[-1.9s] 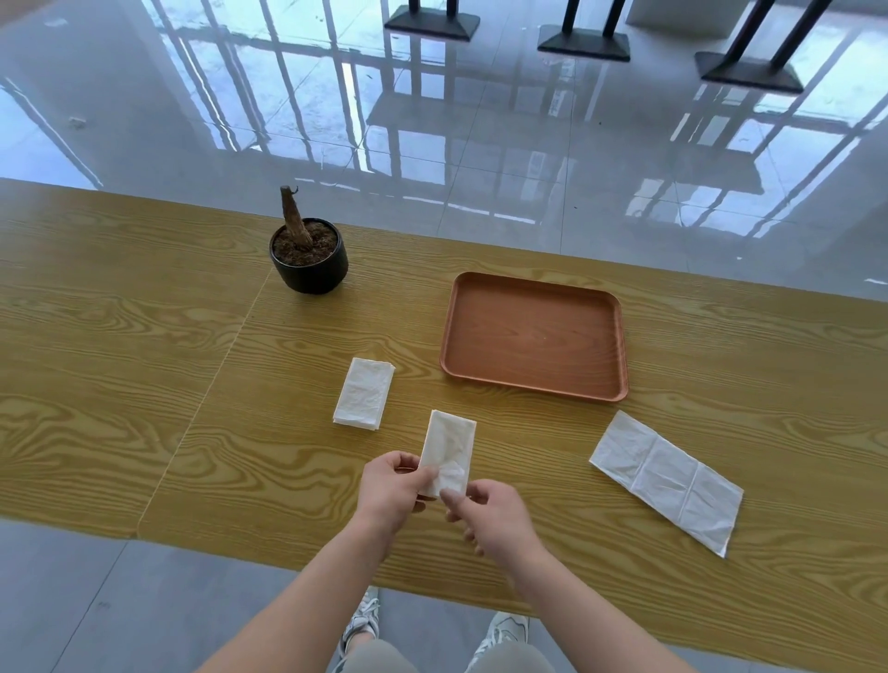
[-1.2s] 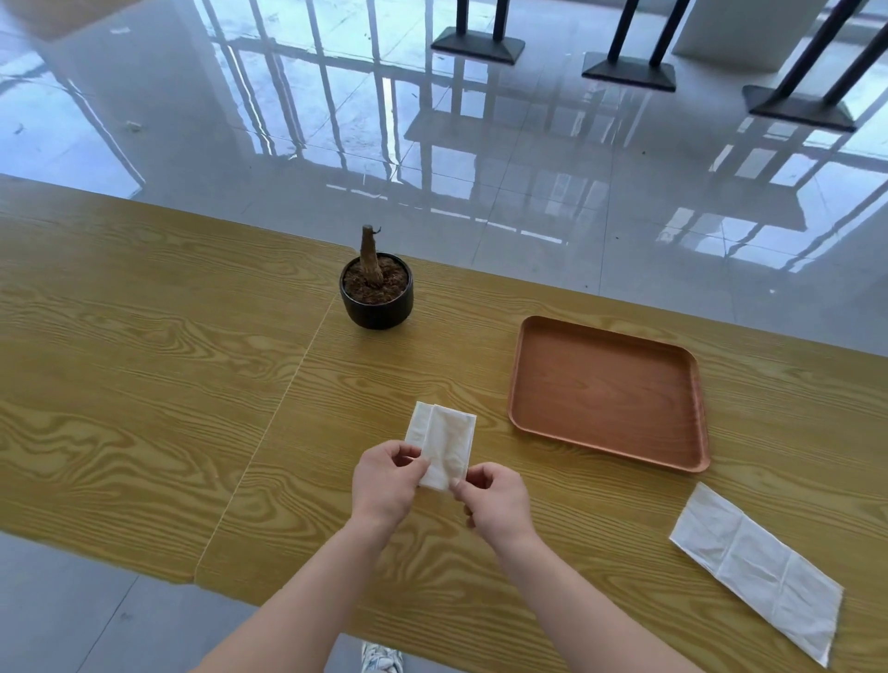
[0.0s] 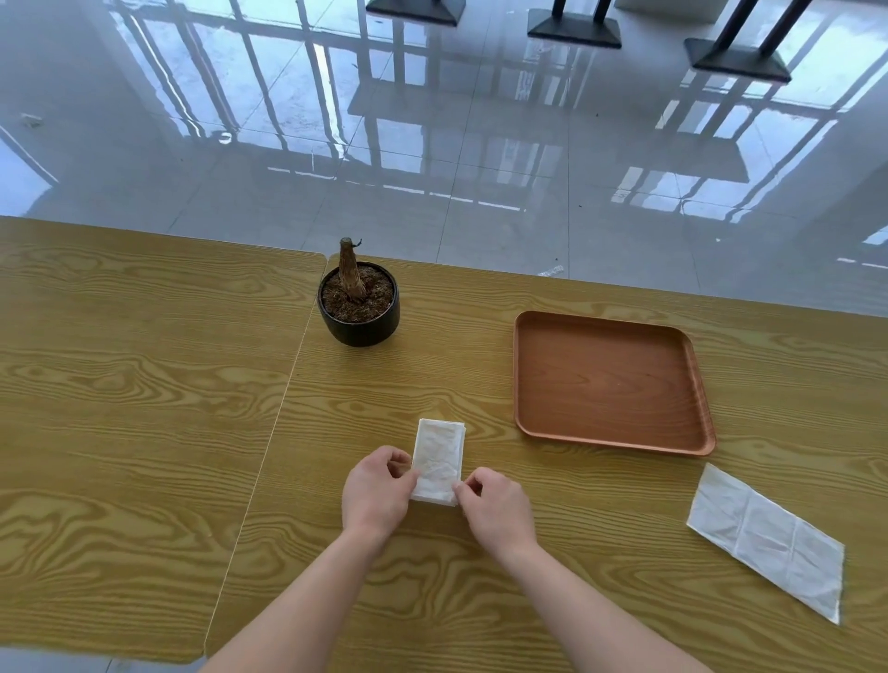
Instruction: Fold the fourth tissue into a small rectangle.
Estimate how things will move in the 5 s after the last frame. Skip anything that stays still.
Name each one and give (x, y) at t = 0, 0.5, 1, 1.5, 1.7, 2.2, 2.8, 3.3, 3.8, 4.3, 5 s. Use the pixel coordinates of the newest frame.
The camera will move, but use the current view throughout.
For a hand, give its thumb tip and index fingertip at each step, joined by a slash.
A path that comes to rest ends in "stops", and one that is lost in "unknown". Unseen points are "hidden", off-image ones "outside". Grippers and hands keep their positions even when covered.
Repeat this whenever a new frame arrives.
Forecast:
creased white tissue: (767, 538) (767, 538) (765, 534) (699, 531) (631, 525) (563, 523) (563, 523) (568, 534) (568, 543) (570, 540) (565, 547)
left hand: (417, 468)/(410, 460) (493, 509)/(495, 499) (704, 549)/(717, 524) (657, 593)/(649, 547) (592, 605)/(580, 562) (521, 609)/(515, 569) (533, 585)/(530, 546) (530, 593)/(534, 553) (539, 604)/(543, 563) outside/(621, 595) (600, 617)/(613, 623)
right hand: (458, 480)/(465, 499) (596, 524)/(598, 545) (802, 599)/(793, 575) (727, 594)/(723, 548) (666, 588)/(656, 542) (596, 581)/(586, 537) (625, 506)/(629, 481) (640, 528)/(642, 528) (642, 550)/(641, 522) (642, 560)/(640, 535) (626, 577)/(612, 558)

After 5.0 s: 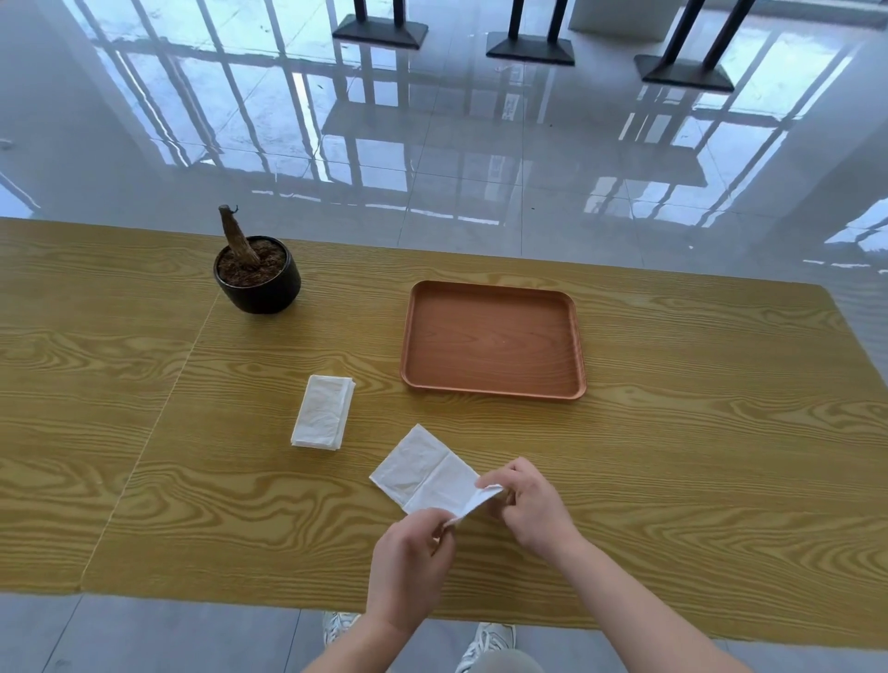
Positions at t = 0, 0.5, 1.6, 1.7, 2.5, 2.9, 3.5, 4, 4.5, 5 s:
creased white tissue: (434, 482) (426, 481) (441, 489) (441, 489) (441, 486) (445, 505) stops
left hand: (449, 534)/(456, 535) (425, 522)/(417, 493) (421, 531)/(423, 519) (418, 513)/(417, 491) (422, 461)/(401, 421) (414, 504)/(417, 499) (404, 551)/(416, 535) (444, 574)/(425, 506) (441, 575)/(419, 507) (424, 518)/(413, 482)
right hand: (488, 505)/(475, 488) (473, 476)/(477, 451) (471, 505)/(471, 500) (473, 473)/(474, 459) (466, 454)/(466, 448) (473, 477)/(461, 468) (491, 524)/(465, 506) (442, 564)/(452, 494) (455, 584)/(469, 502) (474, 519)/(490, 485)

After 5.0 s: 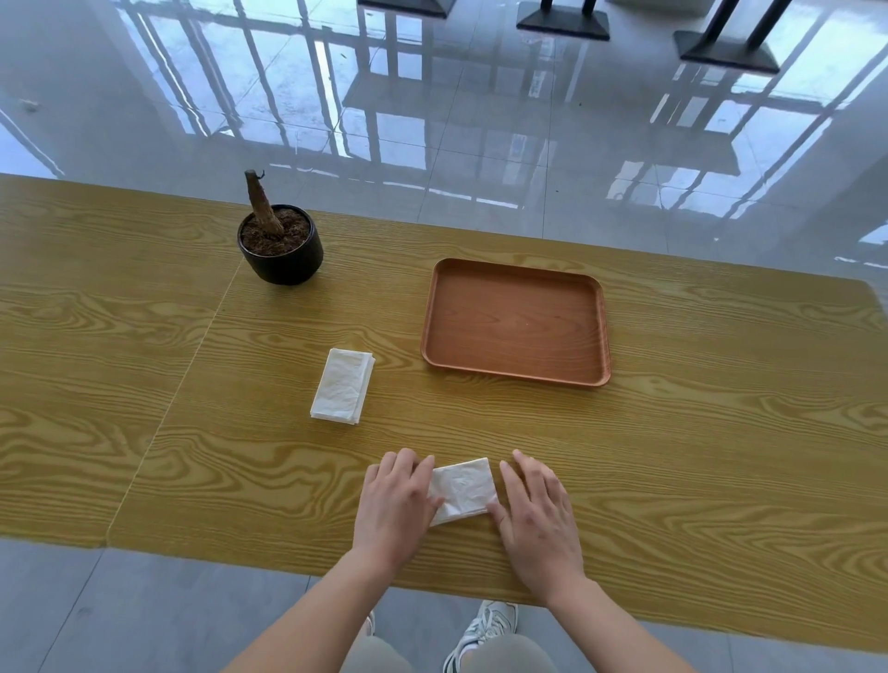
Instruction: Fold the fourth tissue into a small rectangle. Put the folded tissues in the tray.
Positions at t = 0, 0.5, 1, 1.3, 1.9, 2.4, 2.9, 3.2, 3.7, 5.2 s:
creased white tissue: (461, 491) (458, 496) (459, 508) (455, 484) (453, 466) (426, 456) (366, 402) (346, 377) stops
left hand: (441, 496)/(431, 460) (433, 490)/(429, 476) (435, 504)/(432, 507) (434, 489)/(431, 497) (443, 481)/(432, 483) (408, 474)/(405, 471) (350, 420)/(344, 414) (328, 390)/(325, 383) (321, 386)/(319, 379) (319, 398)/(315, 391)
right hand: (491, 500)/(507, 467) (493, 497)/(513, 461) (493, 496)/(512, 461) (494, 499)/(508, 469) (459, 500)/(468, 513) (437, 487)/(443, 496) (378, 430)/(383, 437) (355, 404)/(360, 412) (346, 398)/(350, 406) (352, 406)/(360, 419)

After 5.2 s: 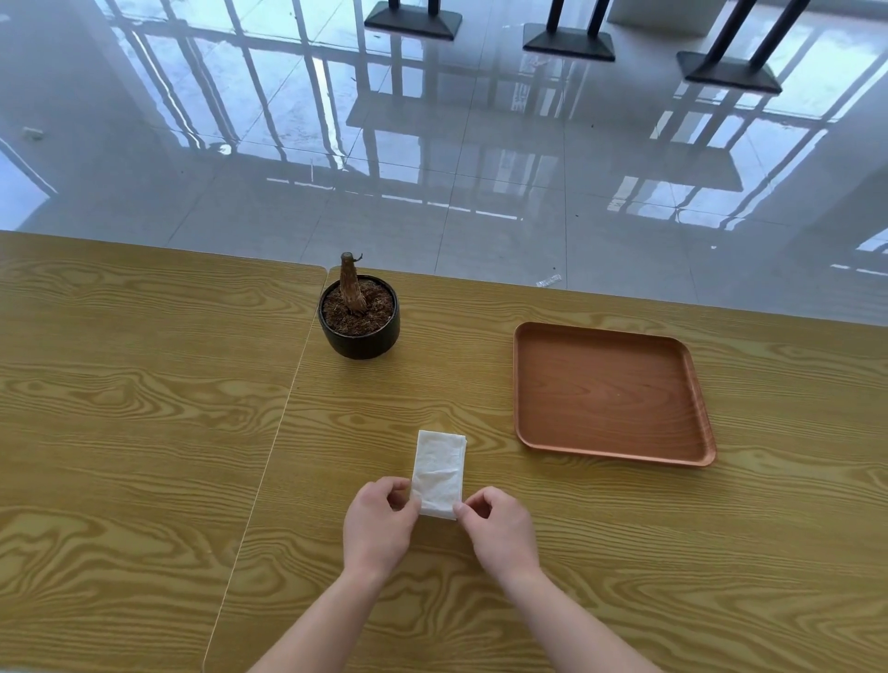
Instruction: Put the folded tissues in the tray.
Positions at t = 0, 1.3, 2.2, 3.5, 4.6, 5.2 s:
creased white tissue: (440, 472) (438, 473) (440, 487) (478, 473) (565, 373) (564, 375)
stack of folded white tissues: (440, 477) (438, 477) (440, 491) (478, 476) (563, 376) (562, 377)
left hand: (418, 494)/(410, 482) (431, 518)/(429, 534) (411, 493)/(391, 492) (448, 485)/(451, 475) (541, 378)/(532, 370) (533, 403)/(537, 393)
right hand: (455, 501)/(464, 516) (456, 438)/(461, 418) (477, 483)/(489, 498) (504, 495)/(510, 517) (591, 384)/(594, 393) (591, 401)/(592, 382)

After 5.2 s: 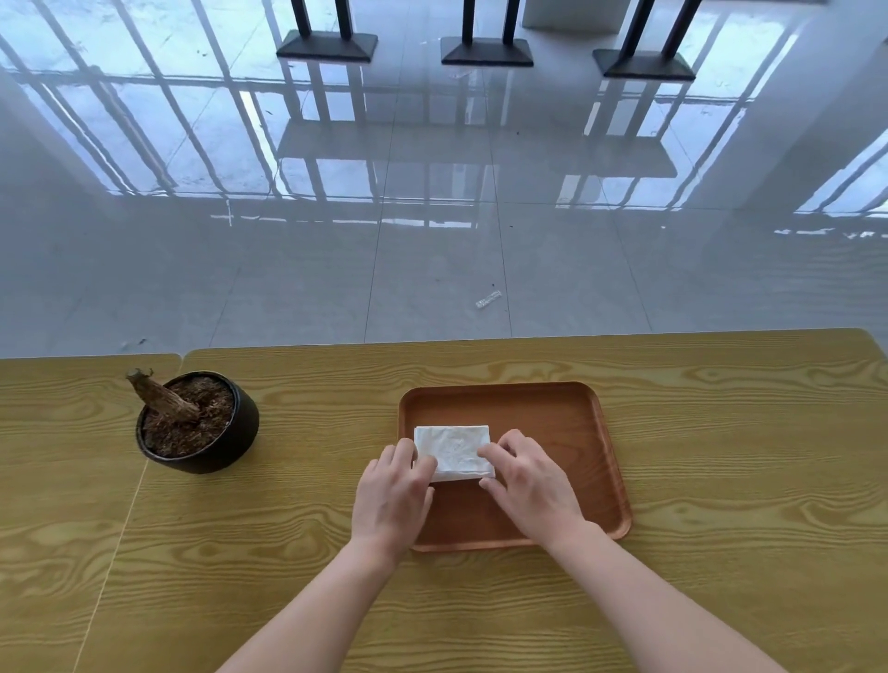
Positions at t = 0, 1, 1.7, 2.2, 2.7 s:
creased white tissue: (452, 452) (448, 420) stops
stack of folded white tissues: (452, 454) (448, 422) stops
left hand: (419, 494)/(422, 481) (412, 449)/(412, 457) (408, 448)/(411, 453) (404, 457)/(410, 457) (409, 445)/(407, 449)
right hand: (486, 480)/(484, 457) (476, 438)/(477, 433) (476, 431)/(477, 427) stops

